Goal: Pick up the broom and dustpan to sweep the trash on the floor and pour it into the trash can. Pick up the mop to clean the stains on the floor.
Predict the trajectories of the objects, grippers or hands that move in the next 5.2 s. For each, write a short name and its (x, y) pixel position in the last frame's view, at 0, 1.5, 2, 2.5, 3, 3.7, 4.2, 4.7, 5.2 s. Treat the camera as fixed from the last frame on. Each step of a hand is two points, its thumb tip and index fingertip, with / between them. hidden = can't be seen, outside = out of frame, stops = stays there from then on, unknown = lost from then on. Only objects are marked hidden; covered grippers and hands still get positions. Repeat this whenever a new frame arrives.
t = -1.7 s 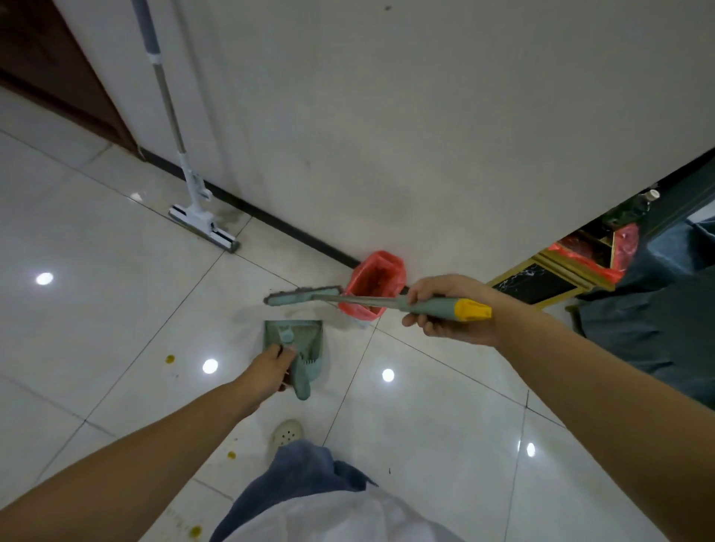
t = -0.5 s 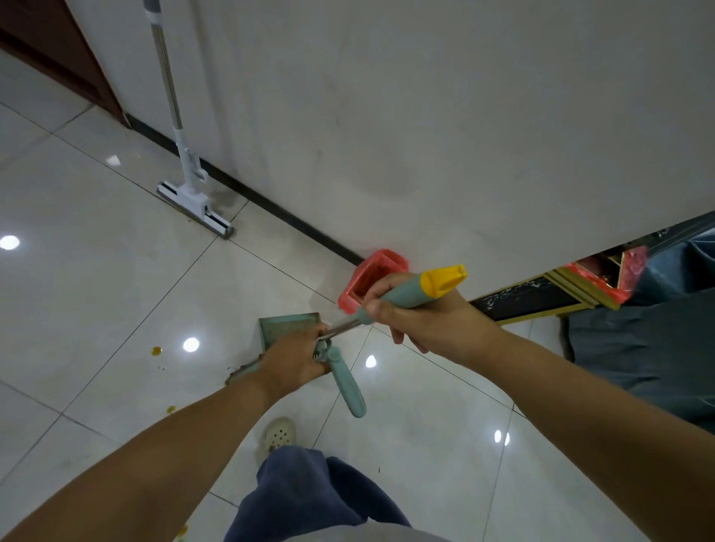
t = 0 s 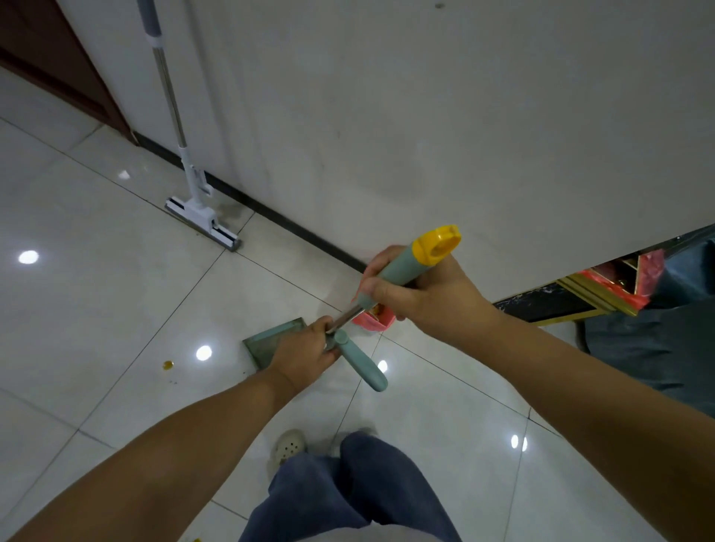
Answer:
green broom with yellow tip: (346, 316) (431, 168) (416, 139) hidden hidden hidden hidden hidden hidden
green long-handled dustpan: (279, 342) (403, 202) (319, 271) (319, 271) hidden hidden hidden hidden hidden
white sponge mop with metal pole: (149, 19) (149, 19) (149, 19) (149, 19) (153, 25) (109, 38) (13, 111) outside outside
left hand: (343, 341)/(333, 332) (350, 213)/(347, 213) (284, 177)/(281, 178) (49, 73)/(55, 80) (4, 46)/(10, 57) outside/(5, 70) outside outside outside
right hand: (360, 281)/(362, 283) (446, 121)/(446, 114) (367, 157)/(367, 165) outside/(157, 1) outside outside outside outside outside

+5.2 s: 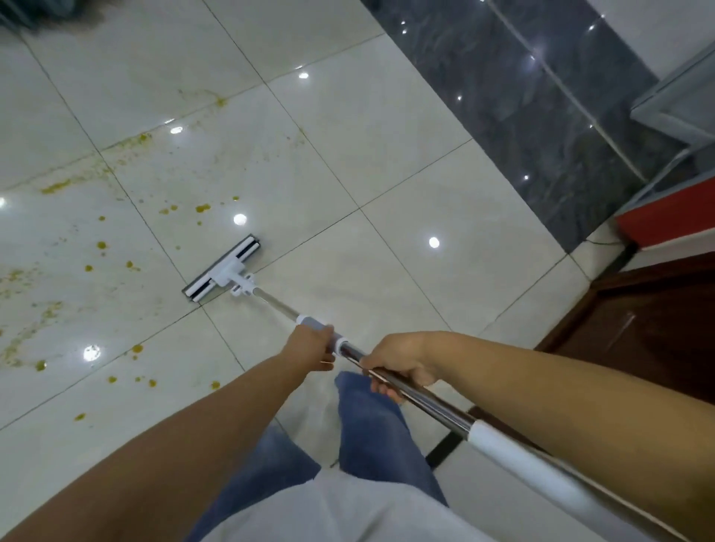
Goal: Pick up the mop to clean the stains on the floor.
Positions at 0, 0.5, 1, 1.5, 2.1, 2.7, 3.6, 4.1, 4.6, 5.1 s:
white sponge mop with metal pole: (320, 332) (314, 276) (183, 136) (141, 88) (301, 153) (310, 107) outside (328, 42) (447, 96) (379, 55)
left hand: (334, 332)/(335, 344) (327, 273)/(334, 275) (190, 130)/(190, 127) (151, 86)/(151, 83) (319, 141)/(330, 144) (327, 94)/(336, 95) outside (350, 27)/(358, 25) (481, 67)/(495, 66) (403, 27)/(416, 25)
right hand: (366, 368)/(372, 383) (364, 298)/(371, 305) (193, 140)/(194, 134) (137, 81)/(141, 81) (356, 149)/(362, 154) (358, 94)/(366, 95) outside (377, 18)/(386, 17) (534, 56)/(545, 60) (440, 17)/(449, 27)

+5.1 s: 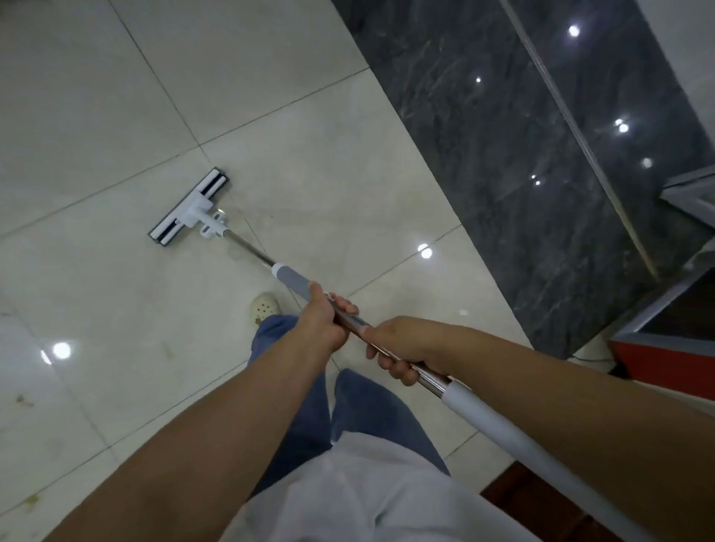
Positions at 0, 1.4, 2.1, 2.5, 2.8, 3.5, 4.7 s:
white sponge mop with metal pole: (294, 280) (362, 97) outside outside outside (291, 3) outside
left hand: (320, 277)/(333, 297) (367, 103)/(391, 103) outside outside outside (275, 16)/(296, 1) outside
right hand: (360, 327)/(370, 356) (434, 103)/(457, 107) outside outside outside outside outside

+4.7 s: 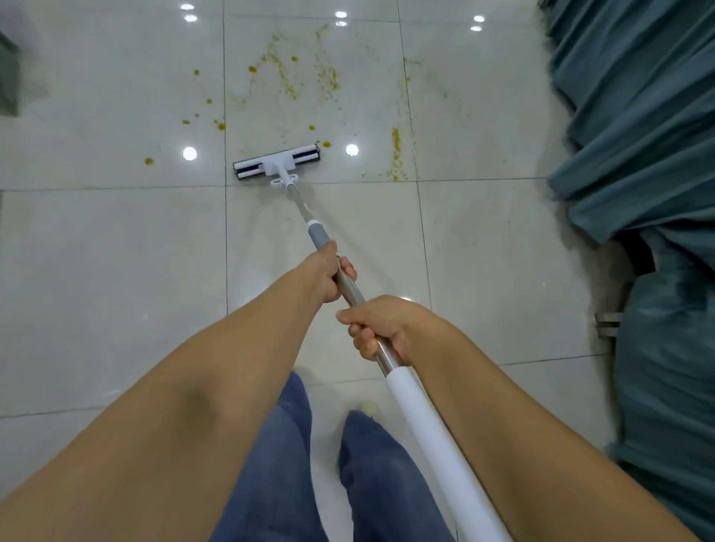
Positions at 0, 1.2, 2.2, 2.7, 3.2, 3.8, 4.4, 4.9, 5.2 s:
white sponge mop with metal pole: (321, 238) (259, 117) (399, 234) (429, 36) (451, 40) (576, 219) (596, 173) (556, 2) outside
left hand: (339, 242)/(341, 258) (282, 147)/(274, 154) (408, 252)/(405, 266) (430, 73)/(429, 74) (447, 76)/(447, 78) (576, 245)/(587, 255) (586, 199)/(598, 207) (544, 37)/(553, 37) outside
right hand: (340, 323)/(349, 324) (249, 174)/(247, 183) (406, 307)/(406, 324) (431, 74)/(433, 80) (454, 77)/(457, 85) (620, 292)/(623, 309) (638, 233)/(649, 246) (576, 38)/(586, 41) outside

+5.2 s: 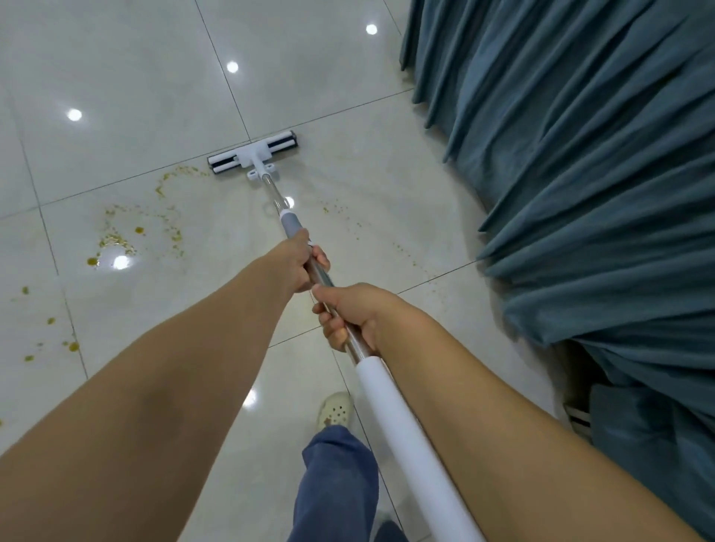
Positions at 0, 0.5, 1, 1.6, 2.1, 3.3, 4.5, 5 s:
white sponge mop with metal pole: (293, 227) (365, 308) outside outside (569, 340) outside outside outside
left hand: (313, 236)/(311, 248) (379, 314)/(380, 329) outside outside (546, 341)/(559, 360) outside outside outside
right hand: (313, 296)/(323, 313) (396, 396)/(403, 421) outside outside (611, 429)/(631, 458) outside outside outside

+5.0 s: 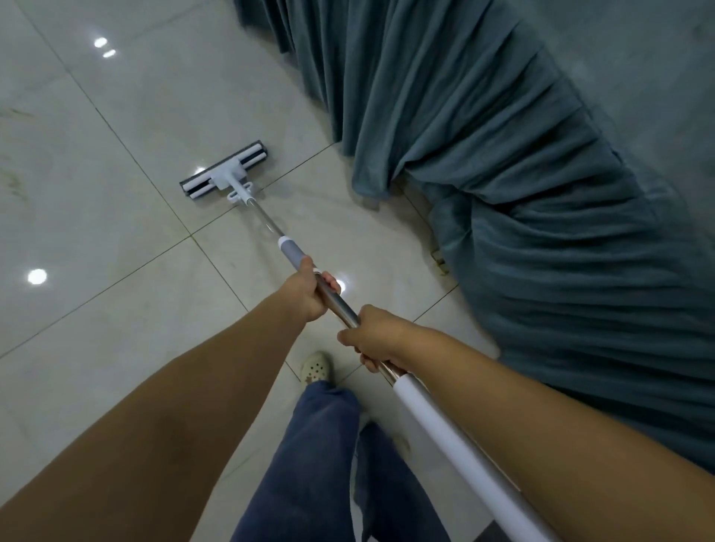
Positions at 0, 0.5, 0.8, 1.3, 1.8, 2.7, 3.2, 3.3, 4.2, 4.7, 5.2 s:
white sponge mop with metal pole: (294, 254) (376, 398) (407, 481) (386, 489) outside outside (443, 434) (393, 373) (144, 151) (176, 362) (139, 437)
left hand: (316, 255)/(324, 274) (396, 385)/(405, 404) (422, 445)/(426, 462) (417, 485)/(428, 500) (467, 515)/(468, 524) outside (464, 414)/(468, 432) (419, 361)/(420, 378) (185, 161)/(185, 175) (233, 349)/(234, 368) (212, 406)/(207, 436)
right hand: (337, 333)/(347, 333) (448, 504)/(447, 496) outside unknown

